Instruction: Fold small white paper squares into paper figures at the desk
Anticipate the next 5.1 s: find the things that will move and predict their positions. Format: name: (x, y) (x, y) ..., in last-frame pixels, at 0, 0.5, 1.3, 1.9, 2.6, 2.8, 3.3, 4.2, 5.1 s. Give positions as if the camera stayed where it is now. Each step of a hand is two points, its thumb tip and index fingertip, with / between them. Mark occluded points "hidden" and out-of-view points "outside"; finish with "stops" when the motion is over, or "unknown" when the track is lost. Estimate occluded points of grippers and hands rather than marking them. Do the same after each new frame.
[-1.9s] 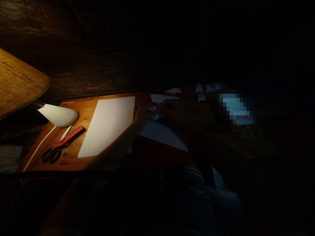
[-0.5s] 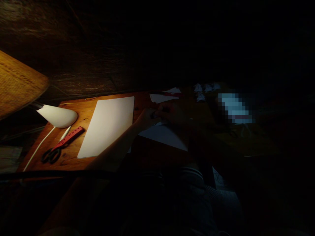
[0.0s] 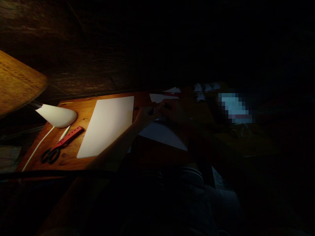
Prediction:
small white folded paper figure: (156, 115) (157, 111) (156, 110) (154, 112) (155, 107) (155, 107) (156, 111) (157, 112) (156, 108)
left hand: (162, 114)/(153, 117) (162, 110)/(157, 112) (160, 108)/(155, 112) (157, 112)/(156, 112) (156, 107)/(154, 108) (156, 108)/(155, 107) (159, 111)/(155, 112) (158, 112)/(156, 112) (155, 102)/(152, 107)

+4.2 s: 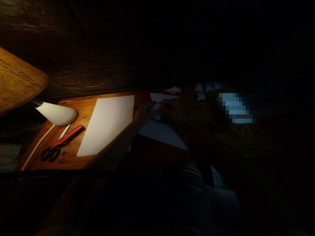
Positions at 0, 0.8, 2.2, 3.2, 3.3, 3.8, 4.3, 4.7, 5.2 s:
left hand: (159, 111)/(156, 111) (155, 101)/(152, 107) (160, 105)/(155, 104) (156, 109)/(153, 111) (156, 109)/(153, 111) (161, 109)/(153, 112) (160, 110)/(153, 113) (157, 110)/(155, 112) (157, 109)/(156, 111)
right hand: (157, 108)/(162, 111) (158, 101)/(164, 107) (157, 104)/(162, 105) (158, 108)/(158, 109) stops

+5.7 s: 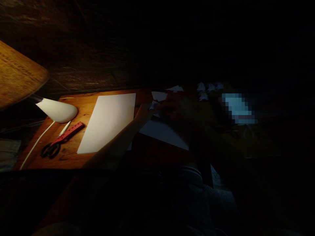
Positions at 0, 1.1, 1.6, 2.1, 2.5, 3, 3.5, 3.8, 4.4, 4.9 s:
left hand: (159, 110)/(157, 111) (158, 106)/(159, 105) (160, 106)/(159, 108) (160, 107)/(158, 108) (160, 107)/(159, 108) (162, 106)/(160, 107) (159, 108)/(156, 109) (160, 109)/(156, 109) (161, 109)/(158, 110) (159, 109)/(159, 106)
right hand: (160, 109)/(158, 109) (162, 110)/(161, 110) (165, 110)/(162, 111) (164, 99)/(165, 108) (160, 106)/(163, 108) (159, 104)/(166, 109) (160, 102)/(166, 110) (158, 106)/(164, 110) stops

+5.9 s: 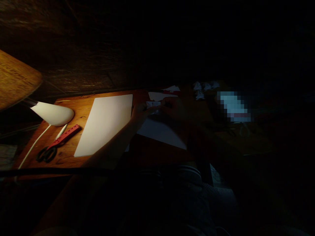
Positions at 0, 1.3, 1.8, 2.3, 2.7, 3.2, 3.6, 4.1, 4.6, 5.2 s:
right hand: (157, 107)/(162, 110) (158, 106)/(163, 109) (155, 108)/(161, 111) (156, 107)/(162, 111) (163, 94)/(162, 106) (157, 105)/(155, 104) (156, 104)/(157, 106) stops

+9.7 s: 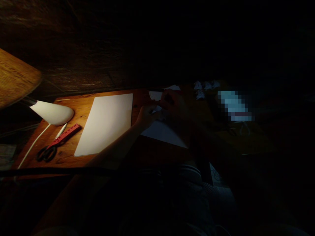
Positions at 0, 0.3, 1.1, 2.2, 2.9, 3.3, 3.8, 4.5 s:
small white folded paper figure: (157, 111) (155, 111) (155, 109) (153, 109) (155, 110) (155, 110) (153, 109) (152, 105)
left hand: (162, 112)/(159, 115) (160, 107)/(156, 113) (162, 108)/(156, 113) (158, 110)/(156, 112) (160, 110)/(155, 112) (159, 108)/(154, 112) (157, 108)/(154, 111) (156, 103)/(153, 107)
right hand: (160, 99)/(163, 102) (156, 103)/(160, 106) (156, 105)/(161, 108) (156, 103)/(160, 109) (157, 105)/(162, 109) stops

